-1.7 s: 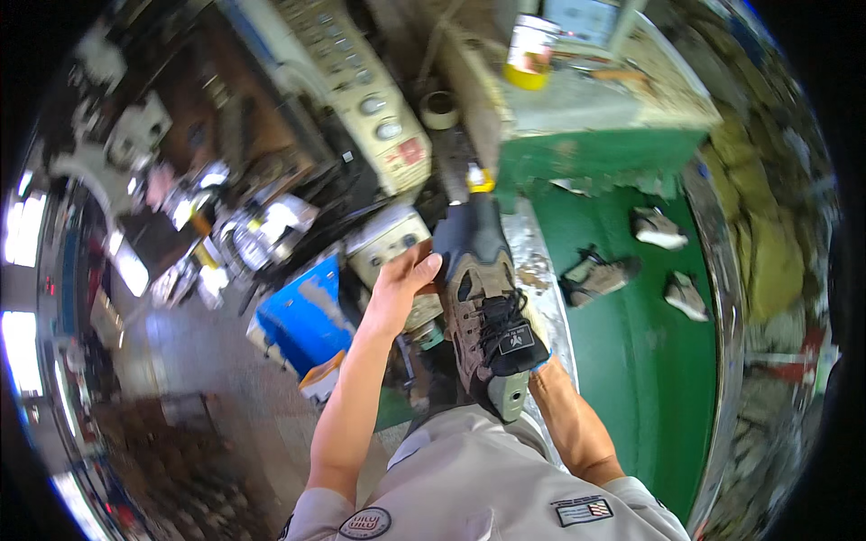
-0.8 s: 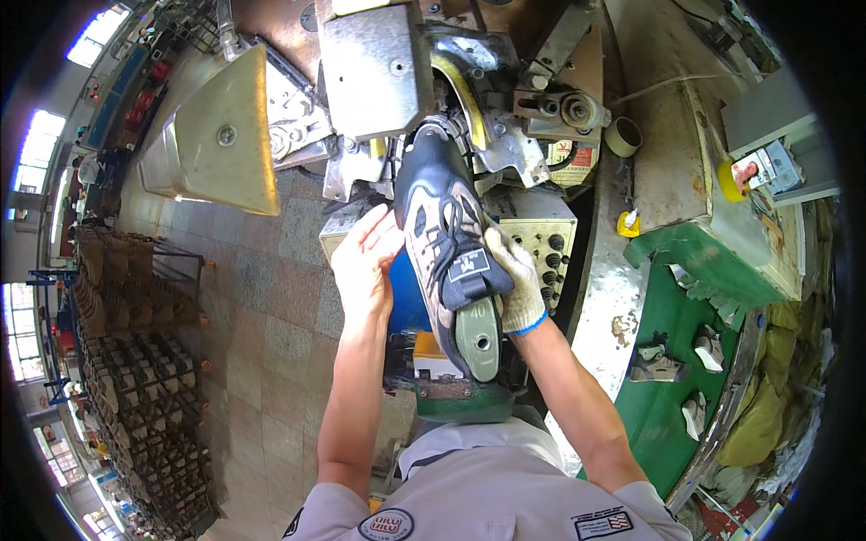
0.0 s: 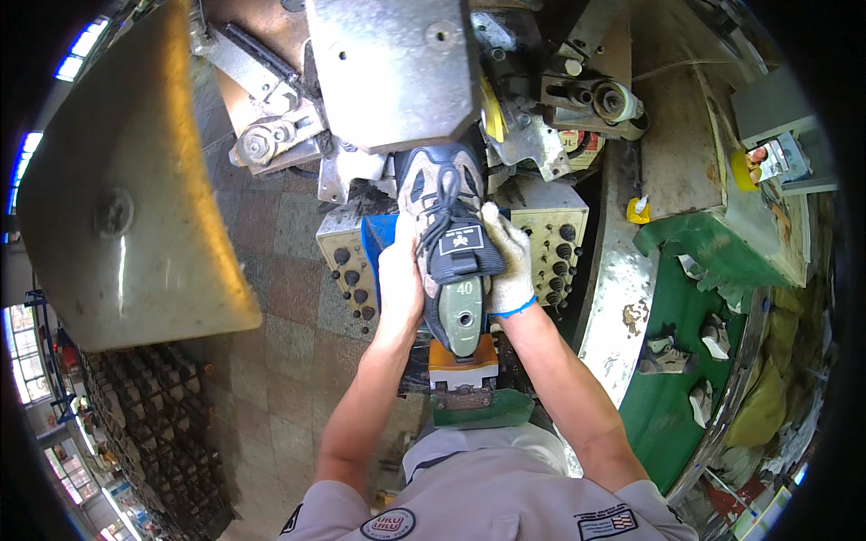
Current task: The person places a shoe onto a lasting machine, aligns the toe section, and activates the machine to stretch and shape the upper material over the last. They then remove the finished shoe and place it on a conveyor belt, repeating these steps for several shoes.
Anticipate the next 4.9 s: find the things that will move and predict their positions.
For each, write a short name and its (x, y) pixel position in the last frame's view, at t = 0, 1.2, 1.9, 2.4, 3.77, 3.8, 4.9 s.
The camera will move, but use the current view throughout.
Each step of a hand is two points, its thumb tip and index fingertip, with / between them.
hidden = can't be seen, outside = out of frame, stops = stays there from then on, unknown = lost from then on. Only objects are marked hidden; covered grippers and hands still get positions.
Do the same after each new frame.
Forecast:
gray and black shoe on a last: (448, 241) (451, 237) (453, 251) (463, 275) (443, 232) (442, 229) (611, 415)
left hand: (399, 219)/(437, 229) (406, 217)/(444, 232) (405, 221)/(443, 230) (411, 223)/(427, 233) (477, 260)/(430, 227) (477, 257)/(430, 225) (623, 435)/(632, 377)
right hand: (489, 210)/(467, 207) (490, 207)/(463, 215) (488, 208)/(467, 226) (499, 233)/(491, 226) (519, 351)/(539, 312) (522, 349)/(541, 311) (661, 447)/(672, 374)

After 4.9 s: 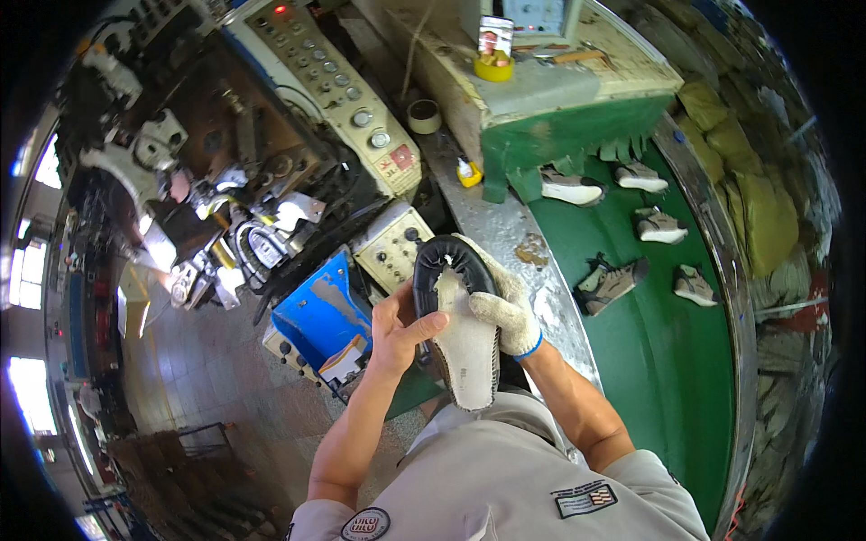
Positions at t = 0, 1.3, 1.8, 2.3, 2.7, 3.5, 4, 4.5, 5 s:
gray and black shoe on a last: (456, 319) (646, 367) stops
gray and black shoe on a last: (694, 285) (694, 285) (691, 294) (532, 251) (350, 287) (279, 276) (284, 275) (289, 277) (299, 287)
left hand: (445, 320)/(436, 276) (566, 301)/(556, 304) (524, 317)/(519, 326) (492, 205)/(495, 200) (310, 277)/(313, 273) (259, 285)/(271, 277) (269, 292)/(284, 277) (273, 290)/(287, 277) (273, 287)/(293, 281)
right hand: (478, 302)/(459, 245) (655, 301)/(667, 318) (692, 291)/(690, 288) (559, 243)/(538, 236) (361, 262)/(363, 250) (292, 259)/(289, 251) (294, 254)/(293, 255) (298, 253)/(295, 258) (299, 257)/(299, 262)

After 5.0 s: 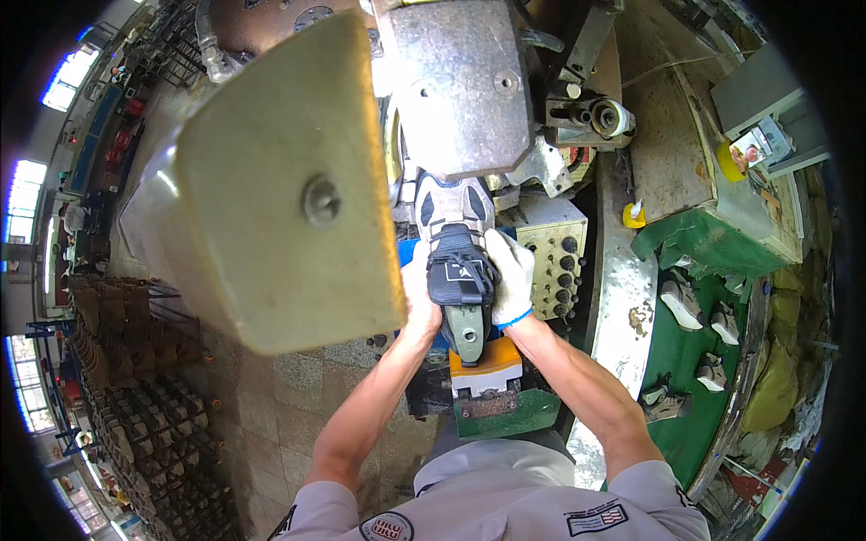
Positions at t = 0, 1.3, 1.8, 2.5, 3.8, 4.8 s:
gray and black shoe on a last: (459, 264) (464, 268) (465, 270) (588, 389) (662, 476) (662, 476)
gray and black shoe on a last: (664, 406) (664, 406) (664, 406) (664, 406) (664, 406) (589, 338)
left hand: (419, 243)/(445, 245) (476, 285)/(450, 266) (474, 281)/(442, 263) (519, 401)/(554, 362) (634, 392)/(626, 379) (554, 286)/(552, 286)
right hand: (490, 234)/(476, 233) (542, 370)/(549, 336) (544, 367)/(550, 332) (640, 319)/(598, 295) (674, 428)/(666, 444) (643, 333)/(611, 307)

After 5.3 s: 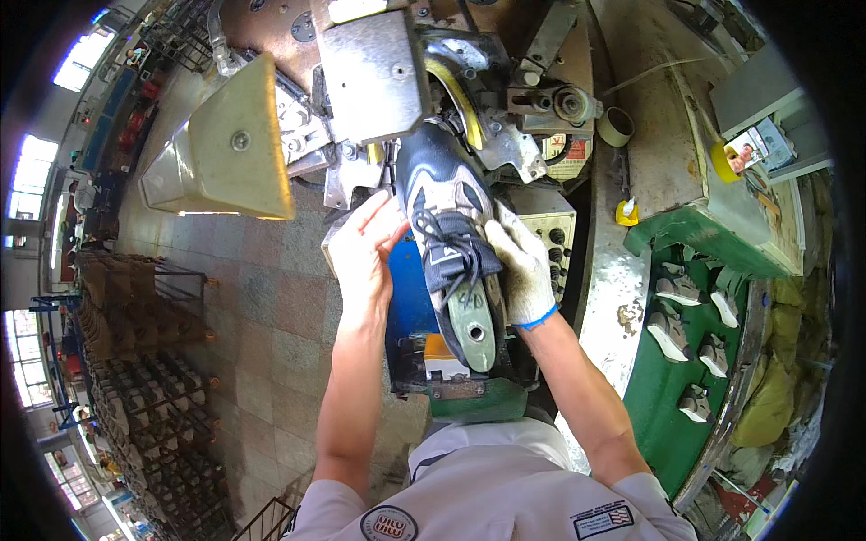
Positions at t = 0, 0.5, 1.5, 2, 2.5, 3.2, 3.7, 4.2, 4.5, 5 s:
gray and black shoe on a last: (449, 243) (445, 235) (449, 243) (458, 263) (443, 256) (433, 250) (455, 215) (525, 327) (558, 361) (597, 392)
left hand: (387, 223)/(383, 197) (405, 232)/(440, 232) (409, 239)/(417, 232) (408, 238)/(424, 239) (455, 274)/(416, 236) (454, 282)/(417, 242) (458, 269)/(409, 223) (472, 352)/(515, 345) (555, 359)/(559, 333) (666, 416)/(660, 395)
right hand: (493, 227)/(480, 201) (476, 213)/(466, 206) (471, 218)/(456, 216) (473, 214)/(455, 215) (502, 270)/(504, 252) (510, 321)/(516, 291) (553, 312)/(556, 292) (623, 322)/(562, 285) (645, 391)/(624, 341) (676, 432)/(676, 396)

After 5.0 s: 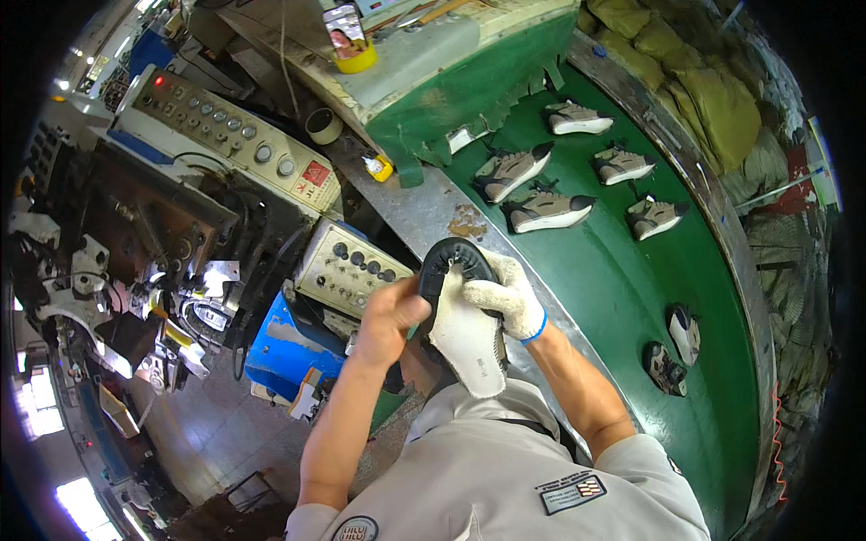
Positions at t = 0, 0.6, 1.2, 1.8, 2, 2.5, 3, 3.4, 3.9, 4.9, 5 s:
gray and black shoe on a last: (461, 315) (527, 301) (636, 368) stops
gray and black shoe on a last: (548, 211) (548, 211) (548, 211) (505, 234) (397, 269) (258, 340) (235, 340) (243, 339) (254, 343) hidden hidden
left hand: (424, 300)/(444, 278) (547, 249)/(547, 254) (491, 281)/(486, 281) (401, 281)/(402, 275) (329, 254)/(339, 245) (236, 351)/(231, 345) (224, 354)/(229, 344) (231, 351)/(248, 340) (238, 348)/(255, 344) (235, 358)/(220, 364) (240, 338)/(224, 342)
right hand: (469, 295)/(449, 263) (552, 261)/(533, 236) (553, 232)/(571, 249) (512, 245)/(496, 237) (420, 250)/(403, 258) (250, 317)/(255, 309) (230, 317)/(232, 316) (237, 312)/(237, 313) (241, 309)/(243, 324) (508, 270)/(505, 277) (583, 290)/(578, 298)

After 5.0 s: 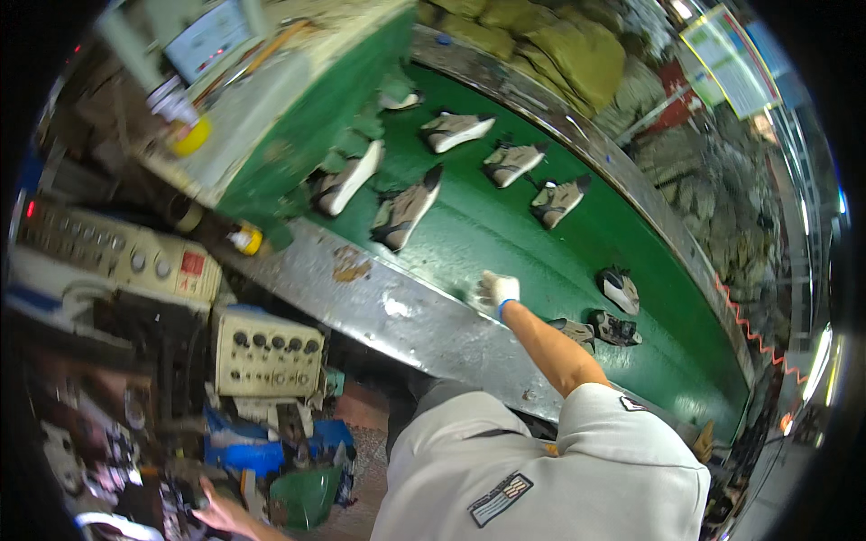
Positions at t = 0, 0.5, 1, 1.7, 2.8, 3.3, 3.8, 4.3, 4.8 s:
gray and black shoe on a last: (559, 200) (559, 196) (456, 234) (211, 482) (231, 493) (236, 495) (224, 486) (192, 473) (194, 476)
left hand: (203, 466)/(193, 475) (204, 438)/(202, 447) (205, 483)/(210, 492) (210, 482)/(208, 472) (220, 495)/(226, 476) (234, 505)/(223, 495) (211, 491)/(211, 482) (192, 483)/(185, 481) (201, 479)/(204, 460)
right hand: (482, 272)/(480, 280) (551, 194)/(553, 203) (485, 232)/(441, 232) (217, 439)/(217, 437) (203, 440)/(210, 444) (205, 446)/(214, 457) (211, 445)/(211, 444) (183, 437)/(185, 436) (185, 440)/(190, 440)

